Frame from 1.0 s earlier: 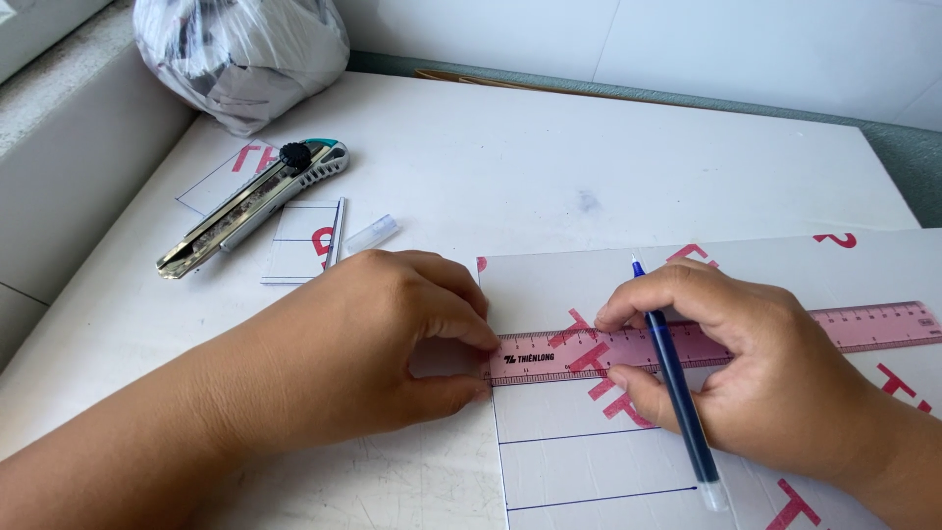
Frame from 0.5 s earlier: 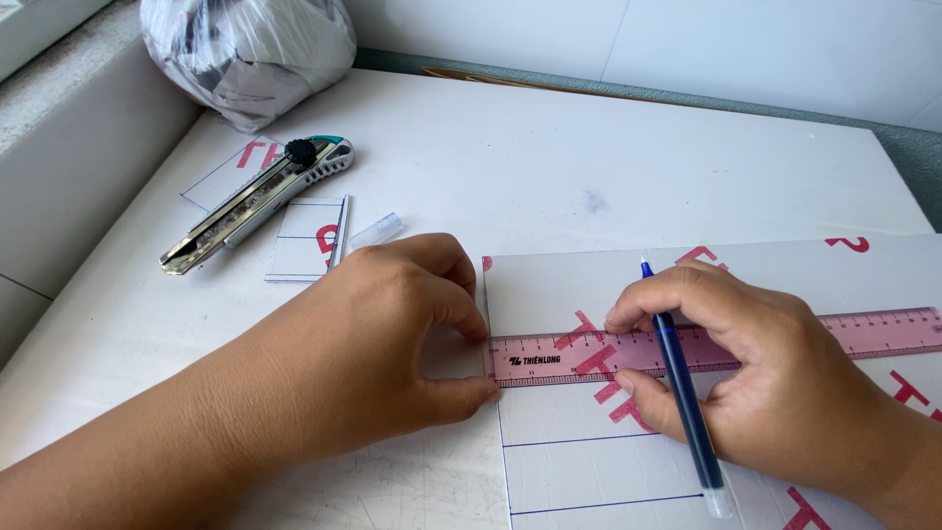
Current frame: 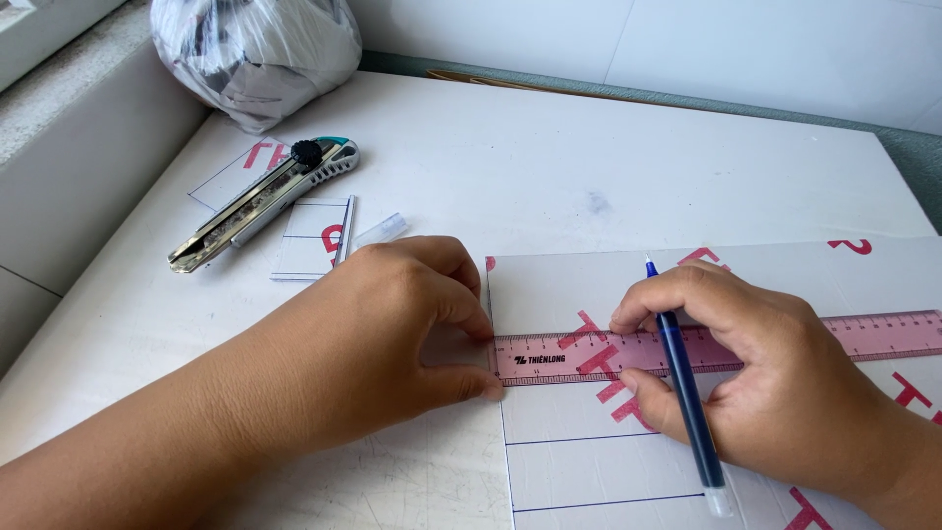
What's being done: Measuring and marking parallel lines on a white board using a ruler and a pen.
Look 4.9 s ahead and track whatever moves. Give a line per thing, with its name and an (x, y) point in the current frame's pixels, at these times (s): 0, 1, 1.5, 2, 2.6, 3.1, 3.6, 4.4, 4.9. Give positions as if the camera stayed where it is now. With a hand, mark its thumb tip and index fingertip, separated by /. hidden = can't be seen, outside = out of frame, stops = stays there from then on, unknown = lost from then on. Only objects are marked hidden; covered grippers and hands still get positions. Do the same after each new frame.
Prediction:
pink plastic ruler: (723, 347) (726, 346) (732, 349) (741, 355) (733, 353) (734, 353) (733, 351) (703, 339) (708, 340)
blue pen: (686, 384) (687, 387) (703, 389) (762, 370) (743, 379) (746, 378) (746, 379) (738, 381) (736, 383)
left hand: (494, 388)/(489, 350) (499, 369)/(507, 375) (518, 385)/(478, 406) (526, 382)/(554, 372) (527, 384)/(558, 365) (529, 384)/(553, 375) (525, 386)/(551, 372) (434, 353)/(484, 382) (472, 383)/(435, 407)
right hand: (624, 383)/(625, 330) (619, 382)/(622, 331) (647, 387)/(612, 325) (648, 356)/(642, 326) (650, 397)/(646, 337) (651, 397)/(645, 335) (652, 393)/(641, 339) (654, 385)/(654, 347) (648, 387)/(652, 350)

